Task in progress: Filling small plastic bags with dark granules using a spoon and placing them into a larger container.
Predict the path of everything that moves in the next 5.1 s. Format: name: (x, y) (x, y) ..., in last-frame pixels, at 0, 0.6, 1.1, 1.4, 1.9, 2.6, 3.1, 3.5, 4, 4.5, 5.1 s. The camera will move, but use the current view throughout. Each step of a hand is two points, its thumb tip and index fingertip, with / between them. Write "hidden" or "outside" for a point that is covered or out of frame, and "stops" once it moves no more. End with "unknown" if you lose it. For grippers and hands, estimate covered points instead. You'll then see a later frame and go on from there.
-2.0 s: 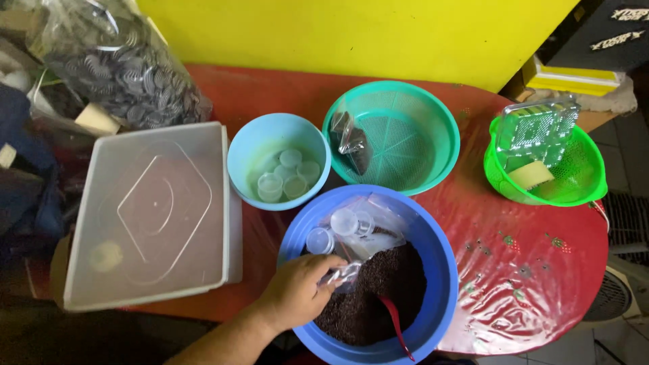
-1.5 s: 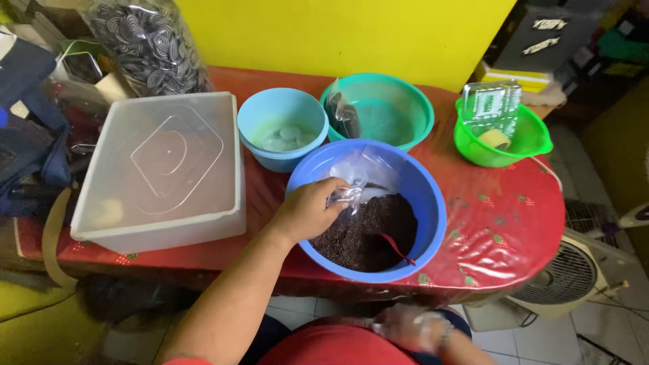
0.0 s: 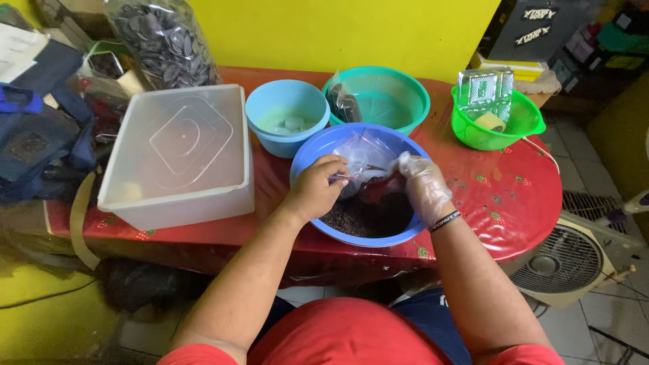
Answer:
red plastic spoon: (383, 186) (374, 165) (381, 203) (382, 203) (392, 166) (381, 205) (397, 166) (391, 165) (380, 205) (381, 208) (398, 162)
left hand: (346, 181)/(347, 177) (352, 189)/(346, 154) (348, 183)/(348, 159) (350, 190)/(348, 154) (350, 194)/(348, 152) (350, 177)/(348, 169) stops
right hand: (400, 158)/(388, 172) (393, 155)/(390, 158) (371, 187)/(376, 183) (382, 181)/(380, 184) (405, 163)/(404, 162) (371, 194)/(374, 194) (421, 152)/(423, 155) (411, 157)/(403, 160) (372, 194)/(374, 193) (373, 197)/(373, 195) (423, 146)/(419, 152)

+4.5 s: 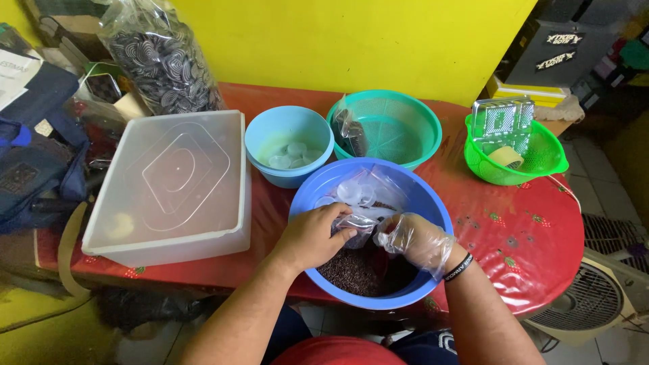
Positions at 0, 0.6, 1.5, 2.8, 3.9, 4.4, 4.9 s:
red plastic spoon: (384, 253) (405, 204) (381, 239) (404, 211) (390, 235) (382, 253) (395, 212)
left hand: (352, 232)/(349, 212) (352, 233)/(350, 212) (349, 219)/(348, 216) (344, 219)/(347, 221) (350, 222)/(354, 221) (351, 228)/(353, 227) (354, 232)/(357, 232)
right hand: (376, 240)/(377, 236) (433, 188)/(429, 194) (388, 220)/(385, 227) (431, 195)/(425, 199) (392, 216)/(391, 218) (389, 224)/(385, 229) (417, 205)/(412, 205)

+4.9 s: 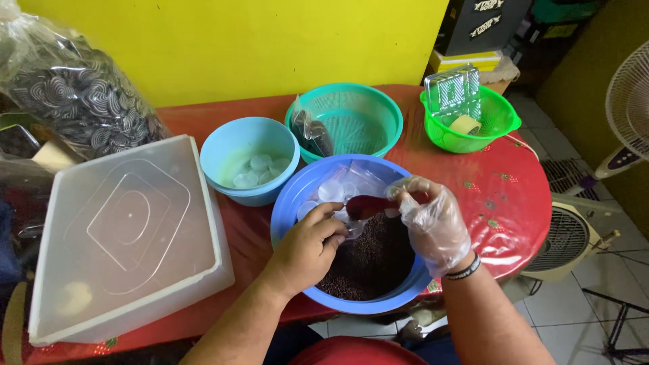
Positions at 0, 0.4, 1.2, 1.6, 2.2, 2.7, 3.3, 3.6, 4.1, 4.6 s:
red plastic spoon: (377, 205) (385, 235) (398, 200) (380, 233) (381, 206) (378, 237) (383, 203) (383, 234) (398, 208) (387, 239)
right hand: (397, 192)/(393, 194) (370, 238)/(372, 233) (413, 191)/(410, 191) (366, 237)/(361, 235) (409, 188)/(404, 188) (360, 241)/(360, 234) (407, 185)/(407, 183) (371, 239)/(369, 232) (425, 187)/(415, 194) (380, 250)/(379, 245)

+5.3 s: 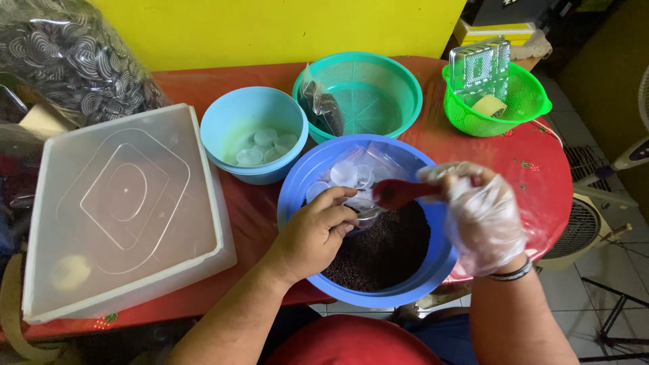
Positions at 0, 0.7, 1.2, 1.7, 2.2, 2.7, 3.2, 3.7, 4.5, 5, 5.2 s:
small clear plastic bag of dark granules: (364, 215) (365, 217) (364, 215) (366, 217) (365, 218) (366, 219) (365, 220) (368, 218) (352, 220) (380, 217) (384, 213)
red plastic spoon: (408, 192) (387, 240) (401, 194) (382, 250) (421, 208) (406, 236) (419, 221) (410, 206) (387, 230) (394, 229) (400, 231)
left hand: (351, 222)/(357, 224) (351, 222)/(357, 223) (351, 224)/(356, 223) (352, 224)/(358, 222) (350, 225)/(356, 226) (352, 225)/(357, 225) (352, 224)/(356, 225) (354, 226)/(357, 223) (342, 214)/(345, 202) (388, 223)/(371, 181) (398, 246)/(375, 203)
right hand: (433, 175)/(429, 176) (383, 230)/(376, 230) (429, 181)/(431, 183) (370, 254)/(366, 242) (456, 188)/(439, 196) (394, 244)/(388, 232) (449, 196)/(444, 206) (427, 201)/(421, 196) (380, 224)/(380, 220) (392, 208)/(392, 203) (398, 197)/(398, 191)

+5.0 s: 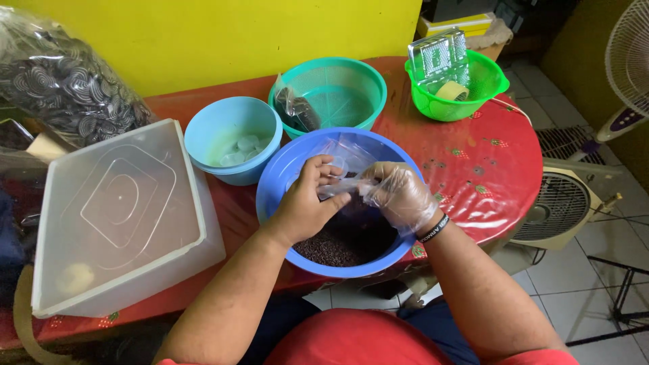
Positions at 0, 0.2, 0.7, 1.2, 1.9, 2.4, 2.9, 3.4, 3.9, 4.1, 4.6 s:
small clear plastic bag of dark granules: (346, 196) (351, 192) (342, 176) (344, 170) (342, 169) (342, 173) (337, 171) (325, 194) (337, 197) stops
red plastic spoon: (363, 207) (370, 209) (363, 214) (365, 214) (362, 216) (360, 219) (361, 218) (360, 217) (363, 222) (366, 230) (358, 221)
left hand: (348, 196)/(332, 162) (361, 218)/(341, 184) (345, 186)/(335, 179) (352, 196)/(332, 164) (341, 187)/(337, 178) (340, 184)/(336, 178) (338, 181)/(333, 165) (340, 189)/(345, 173) (342, 208)/(342, 191) (341, 209)/(341, 191) (347, 217)/(338, 189)
right hand: (359, 188)/(358, 183) (364, 177)/(364, 173) (344, 200)/(347, 183) (341, 193)/(344, 178) (338, 193)/(344, 181) (342, 202)/(343, 181) (348, 205)/(349, 198) (351, 196)/(348, 190) (351, 202)/(347, 190) (346, 204)/(343, 191) (351, 194)/(355, 188)

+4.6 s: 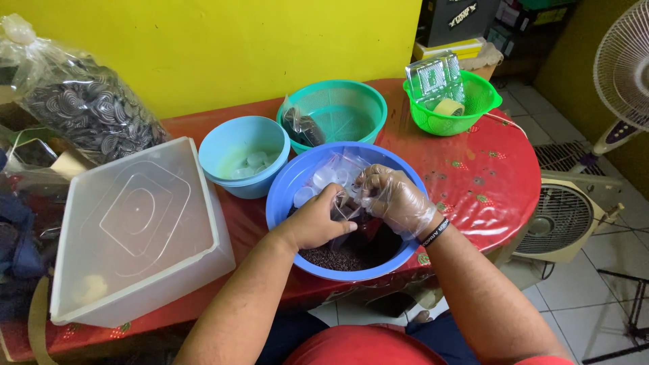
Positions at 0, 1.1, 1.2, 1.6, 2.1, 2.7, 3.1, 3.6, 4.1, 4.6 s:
small clear plastic bag of dark granules: (348, 210) (316, 206) stops
red plastic spoon: (365, 229) (368, 237) (366, 232) (358, 208) (371, 184) (369, 199) (360, 199) (363, 214) (371, 209) (363, 172)
left hand: (355, 225)/(345, 199) (323, 208)/(318, 186) (322, 208)/(317, 186) (323, 207)/(316, 184) (326, 209)/(318, 187) (327, 210)/(319, 186) (326, 215)/(323, 179) stops
right hand: (358, 203)/(361, 198) (372, 231)/(384, 226) (369, 226)/(380, 224) (366, 210)/(366, 202) (371, 190)/(380, 185) (385, 205)/(385, 206) (361, 212)/(362, 205) (356, 201)/(360, 198) (378, 176)/(373, 186) (394, 173)/(384, 174)

